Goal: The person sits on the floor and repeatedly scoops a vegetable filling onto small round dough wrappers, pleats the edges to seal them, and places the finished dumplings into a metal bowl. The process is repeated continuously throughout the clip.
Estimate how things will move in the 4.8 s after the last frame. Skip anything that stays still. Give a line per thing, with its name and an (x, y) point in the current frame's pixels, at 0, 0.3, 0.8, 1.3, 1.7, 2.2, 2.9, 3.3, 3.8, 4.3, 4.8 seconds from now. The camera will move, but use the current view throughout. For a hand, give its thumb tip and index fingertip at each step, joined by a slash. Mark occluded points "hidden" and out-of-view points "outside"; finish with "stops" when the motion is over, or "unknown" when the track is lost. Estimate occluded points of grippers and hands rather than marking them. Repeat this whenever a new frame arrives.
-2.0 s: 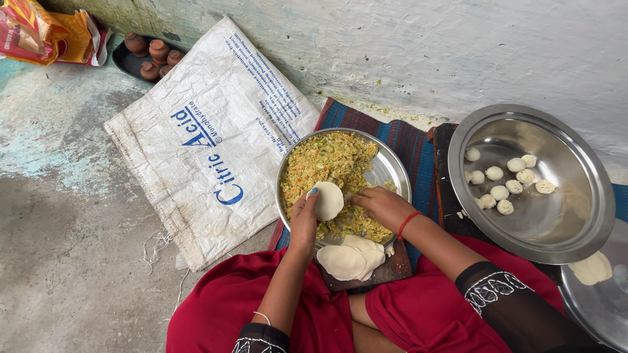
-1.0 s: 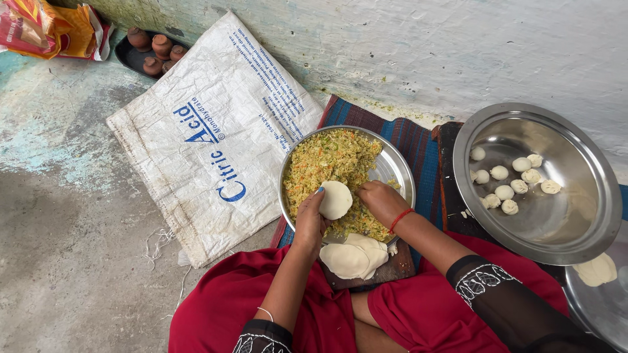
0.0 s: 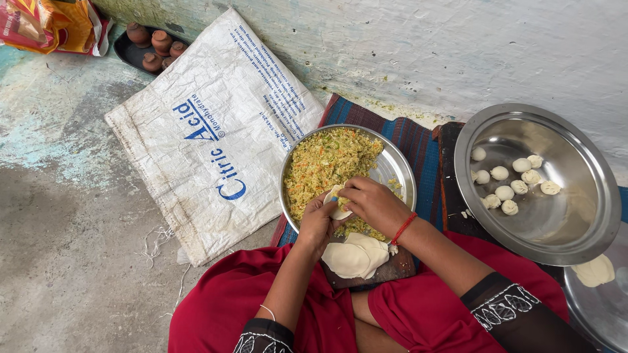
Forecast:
round dough wrapper (dumpling): (337, 203) (338, 205) (343, 200) (341, 202) (343, 200) (339, 204) (344, 202) (345, 202) (347, 208) (347, 213) (348, 216)
left hand: (336, 201)/(344, 193) (332, 200)/(342, 195) (331, 192)/(344, 190) (342, 200)/(349, 192) (335, 195)/(345, 189) (341, 199)/(345, 189) (333, 194)/(345, 190) (341, 198)/(348, 191) (347, 204)/(350, 200) stops
right hand: (346, 206)/(338, 193) (347, 203)/(339, 195) (361, 185)/(352, 178) (347, 200)/(344, 193) (372, 174)/(365, 175) (349, 205)/(345, 190) (366, 193)/(367, 190) (360, 201)/(356, 191) (358, 204)/(359, 199) (360, 208)/(362, 205) (362, 210)/(362, 206)

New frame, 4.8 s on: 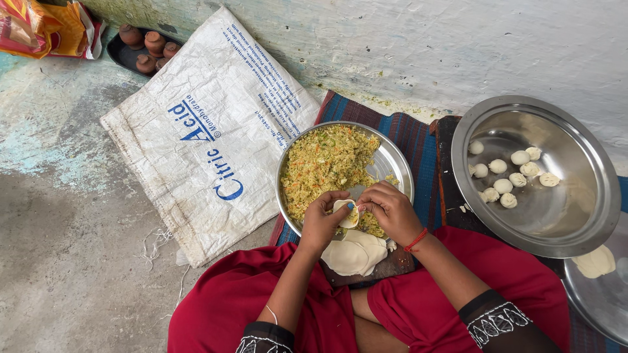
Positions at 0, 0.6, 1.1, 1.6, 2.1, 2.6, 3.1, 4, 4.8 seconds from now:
right hand: (360, 206)/(361, 203) (362, 200)/(362, 200) (365, 201)/(363, 199) (359, 209)/(357, 199) (359, 206)/(362, 204) (360, 205)/(360, 204) (360, 210)/(361, 204) (360, 214)/(363, 211) (355, 218)/(360, 208)

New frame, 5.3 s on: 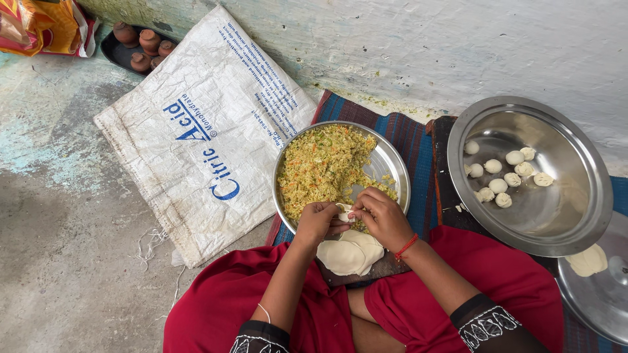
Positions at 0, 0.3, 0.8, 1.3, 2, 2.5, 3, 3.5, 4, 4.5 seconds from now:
round dough wrapper (dumpling): (344, 212) (342, 214) (344, 213) (342, 215) (341, 211) (339, 215) (338, 215) (343, 200) (347, 203) (348, 193)
left hand: (338, 205)/(345, 212) (339, 210)/(345, 209) (336, 195)/(350, 210) (320, 191)/(352, 207) (311, 187)/(352, 192) (313, 190)/(353, 200) (317, 191)/(348, 198) (333, 191)/(350, 192) (343, 198)/(357, 189) (353, 203)/(346, 182)
right hand: (353, 215)/(358, 210) (344, 223)/(350, 210) (348, 208)/(352, 209) (347, 211)/(350, 208) (349, 205)/(350, 203) (345, 215)/(340, 208) (347, 216)/(343, 211) (354, 199)/(349, 194) (359, 199)/(356, 196) (362, 191)/(357, 187)

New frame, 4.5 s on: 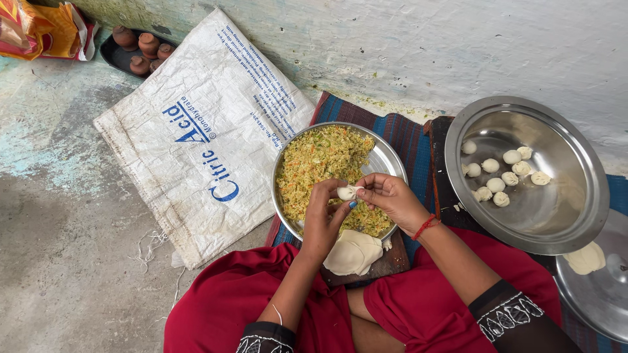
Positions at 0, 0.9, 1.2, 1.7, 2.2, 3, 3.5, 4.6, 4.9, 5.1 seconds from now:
round dough wrapper (dumpling): (346, 193) (345, 200) (343, 210) (340, 199) (332, 205) (346, 208) (495, 148) (505, 165) stops
left hand: (352, 203)/(345, 182) (344, 198)/(349, 194) (332, 193)/(349, 220) (328, 188)/(351, 191) (312, 186)/(344, 190) (348, 206)/(357, 197) (312, 182)/(328, 179) (324, 213)/(320, 215) (325, 240)/(324, 234) (325, 241)/(322, 235)
right hand: (360, 191)/(356, 187) (354, 195)/(354, 191) (359, 213)/(350, 204) (388, 217)/(389, 213) (381, 240)/(391, 237) (348, 224)/(352, 194) (490, 136)/(488, 142) (340, 252)/(334, 243) (337, 252)/(335, 245) (335, 251)/(334, 248)

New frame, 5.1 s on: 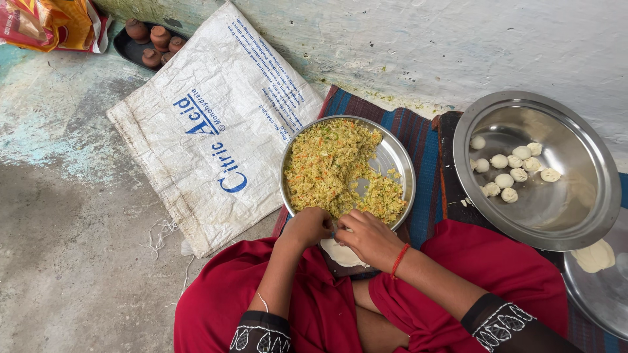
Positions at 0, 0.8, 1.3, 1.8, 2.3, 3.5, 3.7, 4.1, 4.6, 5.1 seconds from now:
round dough wrapper (dumpling): (334, 239) (344, 198) (335, 190) (339, 187) (340, 190) (338, 188) (338, 190) (342, 196) (341, 197) (348, 191)
left hand: (331, 234)/(328, 229) (327, 184)/(350, 188) (330, 181)/(335, 193) (328, 179)/(338, 183) (330, 179)/(340, 181) (321, 179)/(334, 179) (320, 182)/(333, 182) (327, 185)/(341, 186) (333, 189)/(344, 190) (342, 194)/(353, 185)
right hand: (341, 245)/(340, 241) (362, 204)/(353, 189) (353, 211)/(357, 176) (363, 190)/(353, 182) (362, 193)/(337, 175) (358, 190)/(349, 181) (359, 177)/(352, 165) (347, 195)/(332, 183) (348, 194)/(339, 187) (349, 181)/(345, 175)

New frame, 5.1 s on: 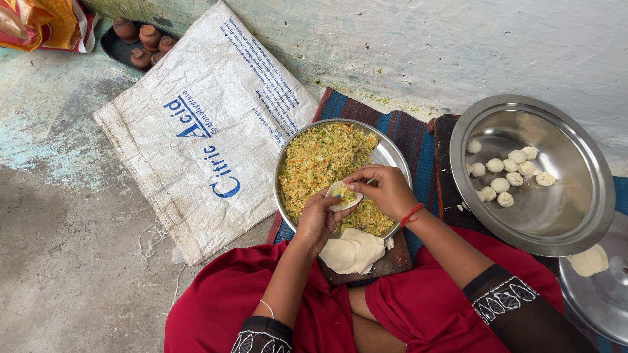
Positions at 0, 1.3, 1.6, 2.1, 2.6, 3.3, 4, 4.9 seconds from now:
round dough wrapper (dumpling): (343, 195) (341, 203) (343, 205) (347, 209) (348, 210) (347, 210) (346, 203) (344, 203)
left hand: (337, 197)/(348, 188) (347, 199)/(347, 197) (350, 199)/(350, 196) (346, 203)/(346, 197) (348, 205)/(348, 197) (344, 209)/(350, 198) (348, 205)/(353, 191) (345, 199)/(351, 190)
right hand: (345, 185)/(341, 179) (352, 196)/(349, 192) (353, 198)/(351, 189) (353, 204)/(354, 197) (356, 206)/(357, 205) (357, 204)/(354, 196) (359, 205)/(360, 201) (354, 206)/(359, 198)

